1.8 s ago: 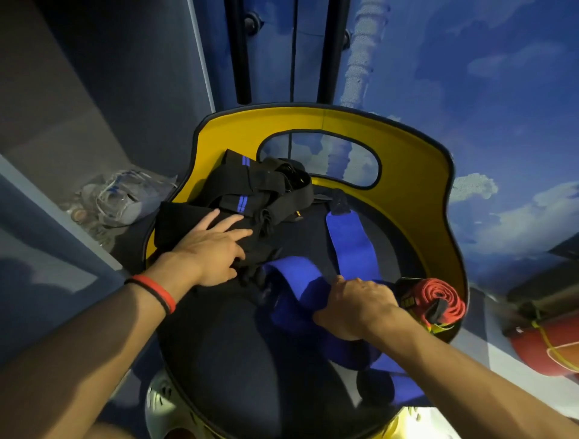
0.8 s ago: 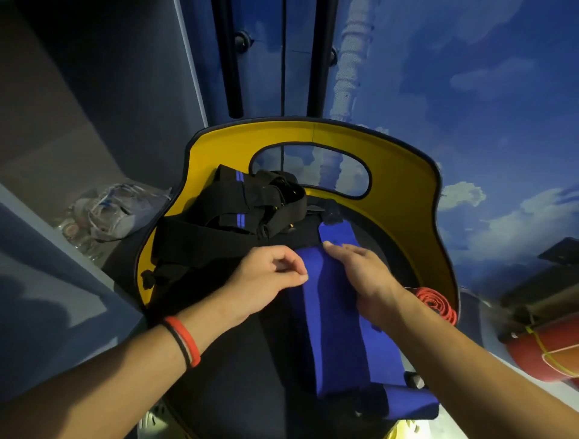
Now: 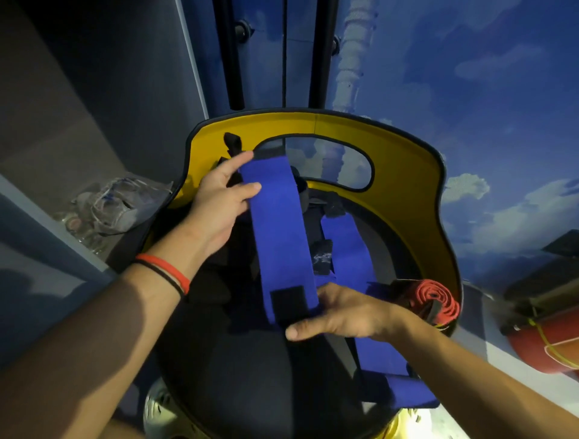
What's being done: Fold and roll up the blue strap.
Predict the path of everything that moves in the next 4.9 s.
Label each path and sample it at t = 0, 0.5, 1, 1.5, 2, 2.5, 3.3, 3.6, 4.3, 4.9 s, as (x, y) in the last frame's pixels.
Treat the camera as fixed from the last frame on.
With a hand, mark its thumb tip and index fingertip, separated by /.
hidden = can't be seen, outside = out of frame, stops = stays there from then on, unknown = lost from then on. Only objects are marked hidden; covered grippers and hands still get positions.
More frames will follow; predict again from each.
blue wrist strap: (279, 235) (294, 241) (268, 344) (259, 338) (285, 342) (273, 318) (288, 330) (291, 331) (281, 331) (288, 343)
blue wrist strap: (359, 281) (359, 281) (359, 281) (359, 281) (359, 281) (359, 281) (359, 281) (361, 325) (317, 307) (333, 313)
left hand: (255, 187)/(251, 154) (236, 243)/(243, 244) (288, 232)/(293, 243) (287, 263)/(294, 218) (296, 235)/(307, 207) (264, 194)/(275, 172) (284, 223)/(288, 203) (287, 233)/(292, 215) (282, 229)/(288, 211) (286, 220)/(299, 201)
right hand: (291, 334)/(280, 315) (335, 254)/(336, 252) (308, 282)/(297, 275) (318, 234)/(325, 221) (323, 229)/(331, 214) (288, 297)/(291, 289) (318, 269)/(334, 244) (324, 257)/(333, 235) (339, 246)/(327, 238) (330, 212)/(325, 214)

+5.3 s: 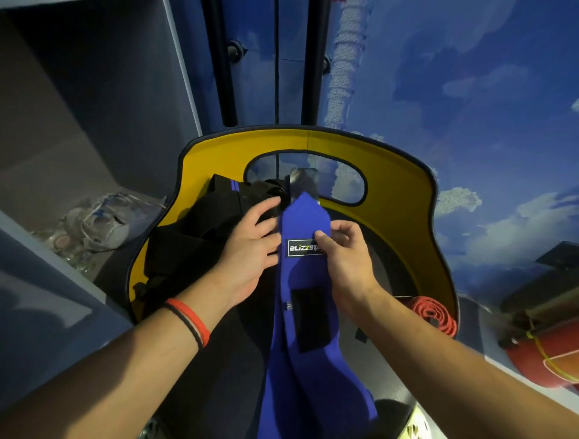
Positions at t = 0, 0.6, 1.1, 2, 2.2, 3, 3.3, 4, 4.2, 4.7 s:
blue wrist strap: (279, 380) (282, 380) (282, 385) (265, 411) (274, 423) (298, 356) (322, 368) (345, 296) (339, 294) (314, 323)
blue wrist strap: (318, 339) (317, 327) (312, 329) (316, 352) (330, 350) (341, 328) (381, 344) (407, 345) (405, 352) (349, 329)
left hand: (282, 233)/(284, 201) (276, 208)/(290, 202) (215, 170)/(274, 193) (234, 180)/(289, 204) (232, 180)/(285, 202) (251, 184)/(297, 201) (284, 187)/(331, 209) (302, 207)/(322, 214) (272, 189)/(304, 208) (263, 183)/(302, 207)
right hand: (316, 232)/(323, 228) (316, 248)/(307, 243) (318, 267)/(311, 246) (317, 295)/(309, 300) (324, 286)/(311, 300) (332, 263)/(334, 248) (305, 240)/(324, 217) (342, 214)/(333, 209) (329, 237)/(333, 240) (325, 258)/(314, 258)

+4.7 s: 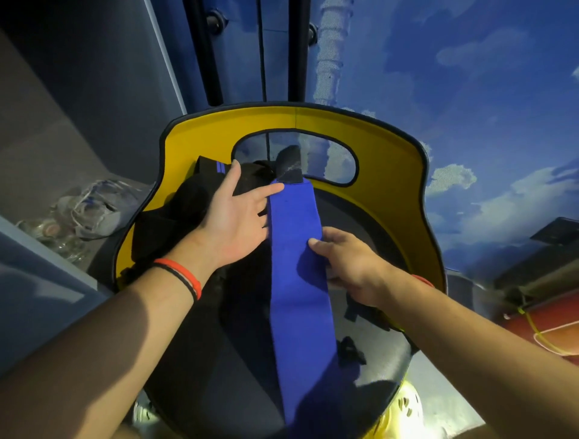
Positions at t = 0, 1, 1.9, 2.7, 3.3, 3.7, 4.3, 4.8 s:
blue wrist strap: (300, 303) (311, 316) (315, 303) (320, 306) (321, 300) (310, 290) (305, 286) (310, 282)
blue wrist strap: (302, 306) (311, 319) (315, 306) (320, 309) (321, 303) (313, 293) (318, 297) (312, 286)
left hand: (244, 162)/(288, 188) (303, 244)/(307, 261) (301, 238)/(304, 261) (306, 276)/(306, 282) (295, 272)/(307, 268) (284, 257)/(296, 257) (281, 255)/(293, 257) (295, 285)/(293, 262)
right hand: (311, 239)/(300, 239) (320, 275)/(321, 244) (321, 295)/(315, 273) (320, 328)/(325, 298) (326, 327)/(345, 307) (325, 331)/(328, 345) (342, 334)/(335, 330) (333, 372)/(326, 381)

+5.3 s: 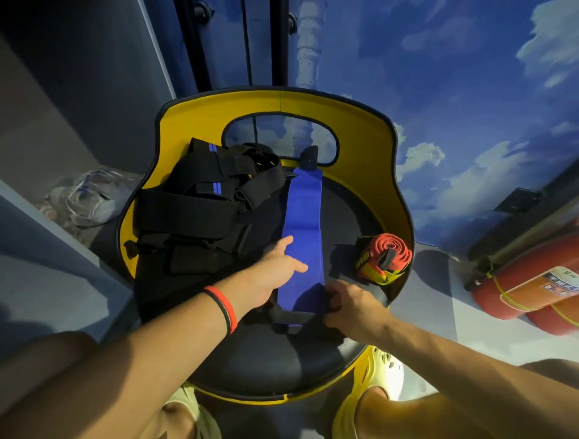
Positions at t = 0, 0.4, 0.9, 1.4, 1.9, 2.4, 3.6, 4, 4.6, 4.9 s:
left hand: (305, 267)/(294, 235) (287, 308)/(293, 271) (289, 331)/(295, 297) (288, 319)/(292, 317) (294, 323)/(297, 308) (292, 306)/(290, 304) (295, 293)/(286, 274) (294, 292)/(283, 289) (293, 286)/(287, 284) (295, 290)/(287, 297)
right hand: (326, 314)/(320, 284) (331, 332)/(322, 301) (315, 351)/(310, 319) (311, 334)/(304, 318) (308, 323)/(304, 313) (310, 329)/(308, 310) (315, 296)/(311, 273) (316, 291)/(310, 278) (314, 292)/(312, 277) (314, 313)/(308, 285)

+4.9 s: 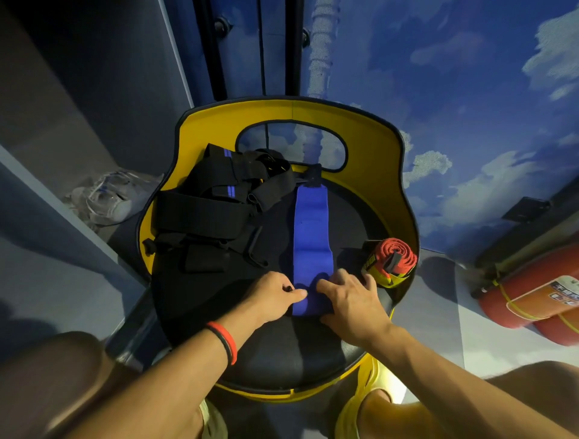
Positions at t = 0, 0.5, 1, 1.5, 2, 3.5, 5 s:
blue wrist strap: (312, 255) (311, 253) (315, 261) (312, 260) (312, 257) (307, 277) (311, 265)
blue wrist strap: (312, 257) (311, 255) (315, 263) (312, 262) (312, 259) (307, 278) (311, 266)
left hand: (303, 290)/(295, 296) (304, 307)/(299, 284) (305, 302)/(294, 288) (301, 283)/(288, 302) (306, 298)/(301, 274) (296, 268)/(286, 268) (302, 294)/(298, 266)
right hand: (321, 312)/(315, 286) (317, 298)/(314, 279) (316, 304)/(315, 286) (321, 301)/(310, 277) (319, 305)/(318, 279) (316, 313)/(309, 281) (311, 279)/(319, 274)

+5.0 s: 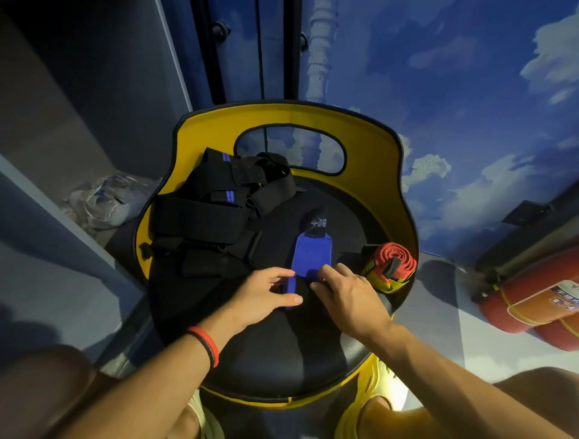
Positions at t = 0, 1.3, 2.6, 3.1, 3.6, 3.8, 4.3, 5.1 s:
blue wrist strap: (309, 270) (310, 281) (308, 294) (308, 300) (307, 290) (304, 287) (304, 261) (302, 258)
blue wrist strap: (309, 272) (310, 285) (310, 292) (308, 300) (307, 290) (304, 287) (304, 261) (302, 258)
left hand: (300, 299)/(296, 270) (308, 280)/(294, 267) (311, 290)/(304, 272) (307, 273)/(294, 293) (300, 266)/(296, 281) (301, 266)/(294, 278) (302, 264)/(299, 245) (300, 244)/(303, 242)
right hand: (310, 285)/(318, 280) (310, 315)/(316, 272) (308, 309)/(320, 282) (305, 324)/(313, 280) (301, 299)/(314, 273) (302, 320)/(312, 271) (306, 270)/(311, 244) (309, 263)/(308, 241)

